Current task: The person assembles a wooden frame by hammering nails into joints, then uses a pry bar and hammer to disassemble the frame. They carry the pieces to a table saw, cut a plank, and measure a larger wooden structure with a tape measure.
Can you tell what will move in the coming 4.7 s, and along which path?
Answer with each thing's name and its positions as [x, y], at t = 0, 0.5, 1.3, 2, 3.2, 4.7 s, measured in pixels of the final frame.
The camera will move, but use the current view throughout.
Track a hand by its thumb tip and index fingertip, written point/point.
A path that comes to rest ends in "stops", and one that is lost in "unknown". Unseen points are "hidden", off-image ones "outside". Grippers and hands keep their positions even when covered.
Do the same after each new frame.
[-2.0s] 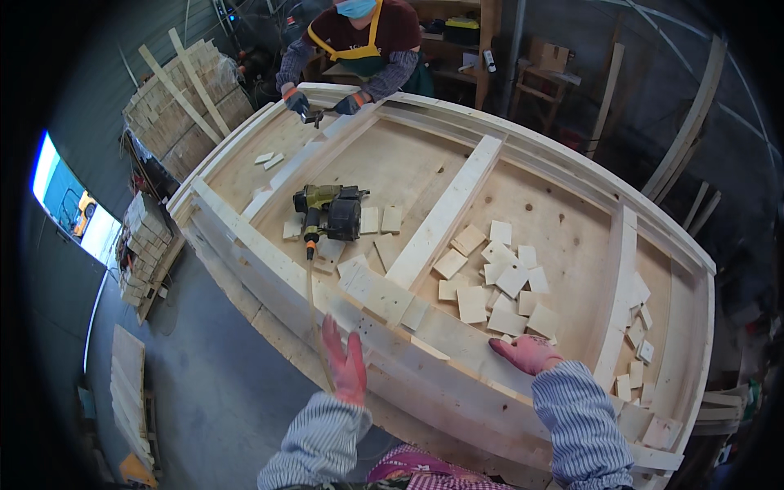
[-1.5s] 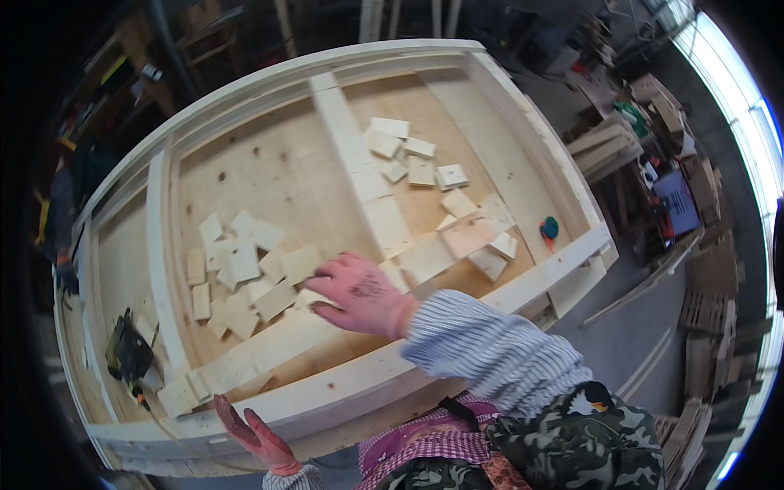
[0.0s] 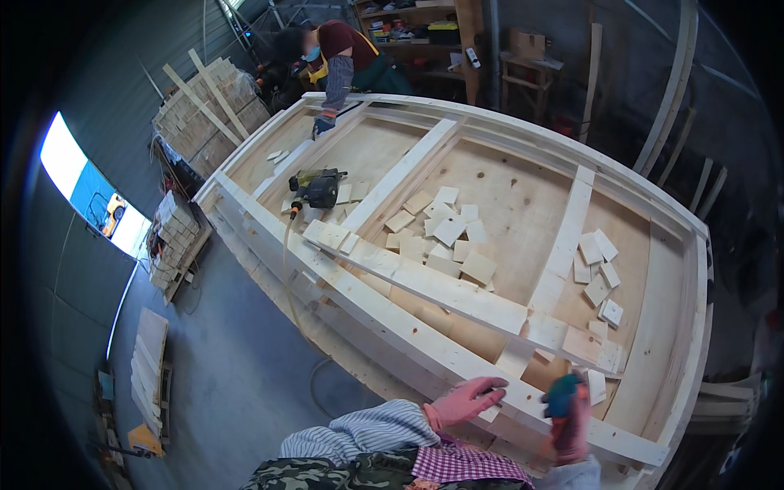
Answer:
long plywood beam with attached blocks: [448, 294] [448, 294] [448, 294] [448, 294] [424, 251] [480, 287]
teal and orange tape measure: [561, 396] [473, 400] [500, 422] [422, 291] [452, 269] [623, 315]
left hand: [501, 395]/[505, 385] [492, 388]/[500, 381] [400, 313]/[401, 326] [387, 331]/[399, 332] [432, 254]/[422, 261] [433, 312]/[425, 287]
right hand: [574, 397]/[571, 375] [472, 416]/[495, 378] [506, 439]/[514, 410] [450, 314]/[464, 306] [483, 303]/[492, 295] [619, 340]/[617, 325]

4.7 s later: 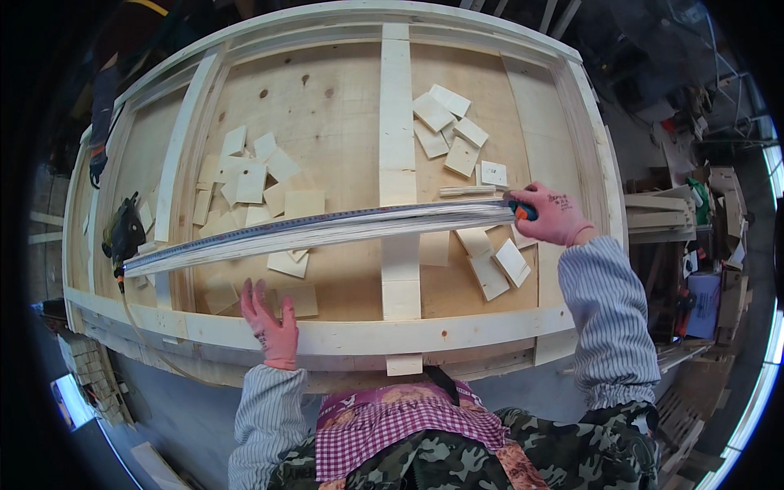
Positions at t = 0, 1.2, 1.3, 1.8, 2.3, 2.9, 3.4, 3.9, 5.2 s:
long plywood beam with attached blocks: [316, 235] [334, 242] [334, 246] [327, 253] [322, 257] [314, 260] [309, 242] [298, 207] [298, 207]
teal and orange tape measure: [523, 209] [546, 203] [546, 204] [546, 212] [547, 213] [545, 213] [529, 259] [462, 371] [561, 256]
left hand: [285, 299]/[259, 281] [322, 226]/[321, 212] [321, 227]/[318, 214] [322, 231]/[310, 214] [318, 229]/[311, 215] [317, 228]/[312, 215] [308, 243]/[269, 227] [246, 329]/[256, 315] [316, 351]/[325, 333]
right hand: [522, 221]/[511, 200] [553, 216]/[540, 202] [553, 217]/[540, 203] [551, 223]/[541, 208] [548, 221]/[545, 210] [550, 224]/[541, 209] [530, 272]/[520, 245] [459, 375]/[451, 352] [547, 261]/[562, 245]

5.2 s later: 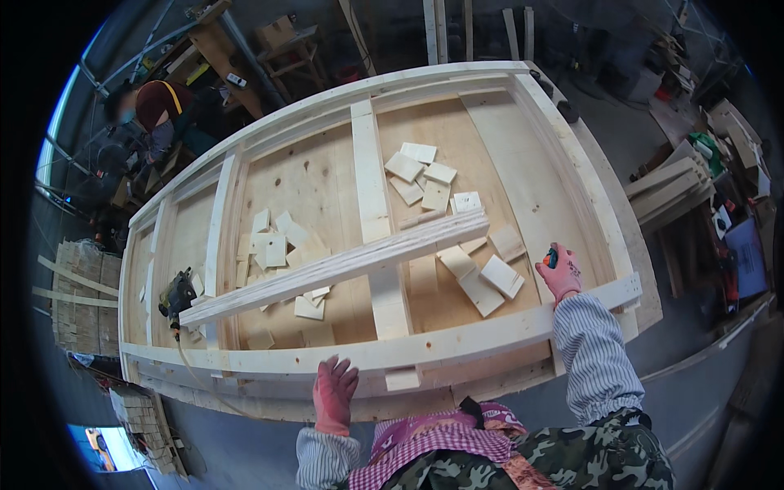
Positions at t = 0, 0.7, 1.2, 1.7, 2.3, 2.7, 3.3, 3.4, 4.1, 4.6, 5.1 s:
long plywood beam with attached blocks: [328, 272] [326, 283] [323, 341] [332, 355] [364, 400] [397, 412] [316, 402] [304, 401] [265, 395] [262, 398] [260, 403]
left hand: [319, 365]/[335, 358] [319, 381]/[336, 374] [273, 365]/[298, 350] [289, 363]/[313, 353] [374, 410]/[392, 399] [417, 411]/[431, 401] [307, 405]/[319, 394] [294, 403]/[305, 390] [286, 397]/[294, 388] [291, 403]/[302, 395] [313, 415]/[324, 406]
right hand: [539, 266]/[552, 247] [473, 217]/[470, 222] [520, 362]/[525, 349] [537, 383]/[540, 368] [592, 358]/[599, 354] [622, 369]/[623, 363] [493, 381]/[498, 374] [469, 381]/[475, 376] [402, 374]/[422, 360] [405, 391]/[421, 369] [431, 397]/[443, 378]

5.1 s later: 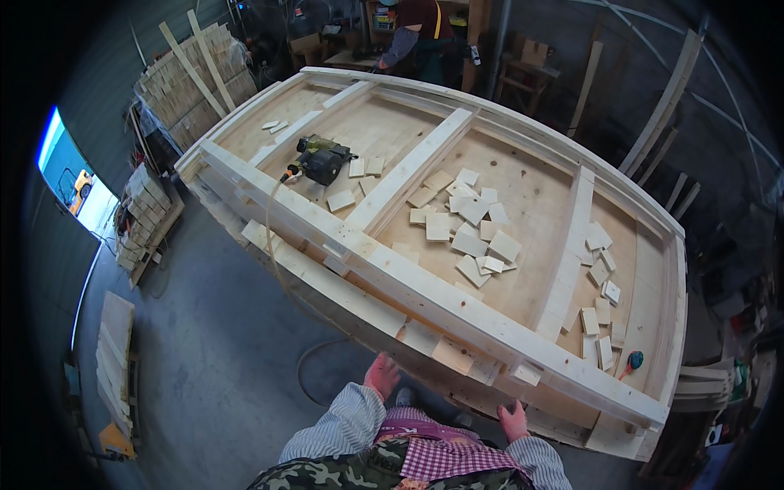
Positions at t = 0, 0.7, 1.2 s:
left hand: [381, 353]/[387, 353] [377, 384]/[378, 383] [382, 384]/[380, 382]

